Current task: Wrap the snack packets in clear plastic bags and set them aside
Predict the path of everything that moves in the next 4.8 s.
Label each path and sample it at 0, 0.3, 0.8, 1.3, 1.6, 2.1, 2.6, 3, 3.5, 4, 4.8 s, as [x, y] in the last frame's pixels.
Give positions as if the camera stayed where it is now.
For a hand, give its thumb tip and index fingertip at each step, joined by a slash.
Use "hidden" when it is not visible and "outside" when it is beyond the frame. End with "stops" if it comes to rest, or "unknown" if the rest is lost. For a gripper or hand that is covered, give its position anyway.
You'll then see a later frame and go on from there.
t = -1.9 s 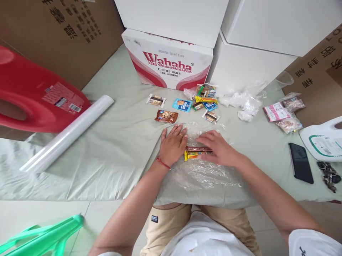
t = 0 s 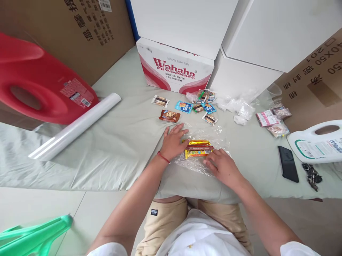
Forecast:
yellow snack bar: [199, 143] [199, 143] [199, 143] [199, 143] [192, 142] [193, 142] [193, 142] [196, 142] [200, 142] [197, 141] [192, 142]
brown snack bar: [200, 148] [200, 148] [200, 148] [200, 148] [198, 149] [197, 147] [197, 147] [204, 149] [200, 147] [199, 147] [193, 148]
yellow snack bar: [199, 153] [199, 153] [199, 153] [199, 153] [199, 154] [198, 152] [198, 152] [205, 153] [199, 152] [198, 153] [192, 155]
clear plastic wrap sheet: [203, 151] [202, 151] [202, 148] [196, 142] [198, 142] [196, 140] [195, 140] [202, 140] [200, 140] [199, 141] [199, 146]
left hand: [188, 139]/[189, 132] [188, 140]/[190, 132] [189, 140]/[189, 131] [175, 124]/[185, 131] [190, 147]/[186, 144] [181, 136]/[177, 139] [173, 131]/[173, 128] [198, 145]/[202, 141] [191, 143]/[195, 139] [183, 141]/[187, 138] [163, 140]/[169, 138]
right hand: [205, 162]/[205, 164] [205, 164]/[203, 167] [201, 164]/[197, 165] [193, 136]/[192, 138] [194, 137]/[191, 139] [193, 137]/[192, 138] [196, 136]/[194, 135] [197, 136]/[193, 134] [217, 146]/[213, 143] [193, 127]/[191, 118] [198, 153]/[185, 151]

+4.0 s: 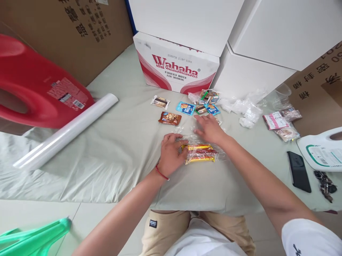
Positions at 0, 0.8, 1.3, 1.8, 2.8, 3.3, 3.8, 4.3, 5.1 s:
yellow snack bar: [199, 146] [194, 147] [192, 149] [195, 146] [200, 147] stops
brown snack bar: [201, 152] [195, 154] [194, 155] [197, 151] [201, 153] [202, 154] [203, 153] [205, 151] [201, 153]
yellow snack bar: [200, 159] [194, 161] [192, 162] [195, 161] [201, 159] [202, 160] [204, 159] [212, 157] [203, 160]
clear plastic wrap sheet: [202, 146] [202, 152] [201, 152] [204, 149] [204, 153] [209, 154] [204, 153] [203, 151] [201, 153]
left hand: [184, 147]/[189, 142] [163, 145]/[169, 143] [180, 155]/[177, 162] [192, 157]/[193, 151] [189, 156]/[194, 149] [190, 157]/[194, 150] [192, 159]/[197, 152] [191, 158]/[195, 153] [193, 156]/[196, 148]
right hand: [195, 130]/[193, 120] [200, 160]/[186, 157] [199, 172]/[186, 162] [197, 169]/[189, 163] [219, 149]/[214, 139] [227, 143]/[227, 146] [214, 141]/[217, 146] [195, 165]/[193, 149] [193, 195]/[185, 186]

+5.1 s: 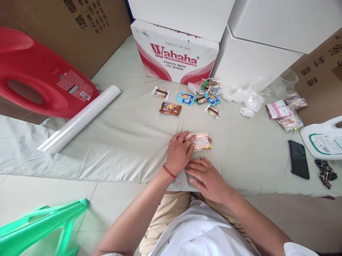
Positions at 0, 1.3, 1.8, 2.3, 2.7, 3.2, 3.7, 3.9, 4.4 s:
yellow snack bar: [199, 135] [191, 133] [206, 143] [221, 140] [218, 140] [226, 140] [300, 103] stops
brown snack bar: [200, 141] hidden [201, 145] [217, 144] [214, 145] [221, 144] [296, 104] stops
yellow snack bar: [202, 147] hidden [196, 146] [213, 148] [209, 148] [216, 148] [291, 105] stops
clear plastic wrap sheet: [200, 142] [191, 134] [200, 145] [216, 144] [213, 144] [221, 144] [296, 104] stops
left hand: [193, 144]/[195, 136] [181, 129]/[189, 128] [202, 136]/[197, 131] [219, 135]/[212, 128] [217, 137]/[212, 129] [208, 126]/[207, 120] [205, 125]/[208, 120] [210, 130]/[211, 122] [210, 130]/[211, 123]
right hand: [192, 177]/[185, 170] [196, 140]/[192, 133] [204, 142]/[200, 138] [217, 144]/[215, 138] [213, 145]/[211, 139] [226, 150]/[226, 146] [309, 115]/[309, 116] [273, 120]/[275, 120] [242, 98]/[243, 95]

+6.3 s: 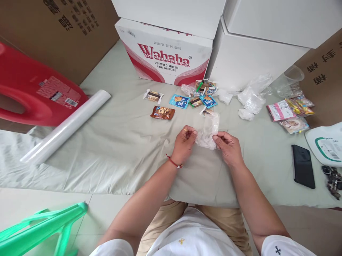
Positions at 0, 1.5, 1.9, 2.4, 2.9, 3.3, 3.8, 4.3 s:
clear plastic wrap sheet: [207, 131] [216, 147] [215, 152] [200, 157] [205, 152] [205, 146] [206, 161] [203, 170]
left hand: [201, 131]/[195, 135] [193, 129]/[188, 132] [196, 135]/[193, 135] [196, 141]/[195, 142] [199, 132]/[194, 135] [191, 128]/[188, 131] [166, 140]/[164, 144] [169, 157]/[170, 159]
right hand: [214, 136]/[213, 136] [250, 155]/[251, 155] [228, 135]/[229, 125] [205, 129]/[206, 129] [204, 131]/[201, 130] [214, 147]/[207, 145] [231, 182]/[223, 178] [220, 164]/[223, 154]

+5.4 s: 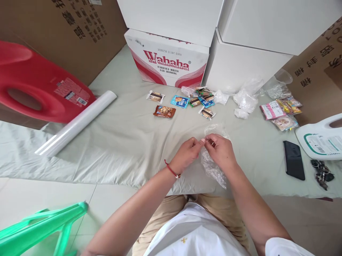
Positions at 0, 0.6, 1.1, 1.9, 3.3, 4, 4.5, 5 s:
clear plastic wrap sheet: [214, 158] [210, 150] [203, 151] [211, 144] [216, 151] [210, 149] [210, 151] [206, 150]
left hand: [207, 139]/[201, 150] [196, 138]/[200, 142] [179, 136]/[181, 139] [179, 139]/[180, 141] [197, 137]/[199, 133] [185, 126]/[189, 128] [200, 141]/[200, 132] [201, 143]/[201, 132]
right hand: [205, 140]/[203, 142] [202, 141]/[201, 135] [217, 141]/[218, 139] [237, 140]/[234, 136] [200, 167]/[195, 167] [194, 174]/[184, 167] [190, 200]/[182, 191] [225, 125]/[227, 131]

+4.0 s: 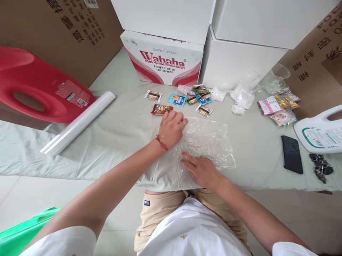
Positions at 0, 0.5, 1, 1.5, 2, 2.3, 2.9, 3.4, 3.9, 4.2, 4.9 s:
clear plastic wrap sheet: [206, 144] [206, 146] [202, 146] [201, 144] [201, 144] [202, 145] [198, 144] stops
green and brown snack packet: [192, 100] [192, 100] [192, 100] [192, 100] [192, 100] [192, 100] [189, 99] [200, 105] [185, 108] stops
blue snack packet: [204, 100] [204, 100] [204, 100] [204, 100] [204, 100] [204, 100] [204, 100] [204, 100] [204, 100] [204, 100] [178, 99]
left hand: [182, 123]/[186, 125] [196, 137]/[197, 129] [198, 140]/[197, 128] [192, 134]/[187, 123] [192, 134]/[186, 123] [187, 132]/[185, 121] stops
right hand: [192, 169]/[181, 163] [187, 194]/[179, 186] [221, 122]/[223, 127] [216, 130]/[219, 118] [225, 151]/[229, 136] [226, 143]/[224, 134] [193, 104]/[188, 97] [201, 112]/[201, 106] [204, 101]/[210, 99] [201, 105]/[208, 100] [176, 105]/[178, 96]

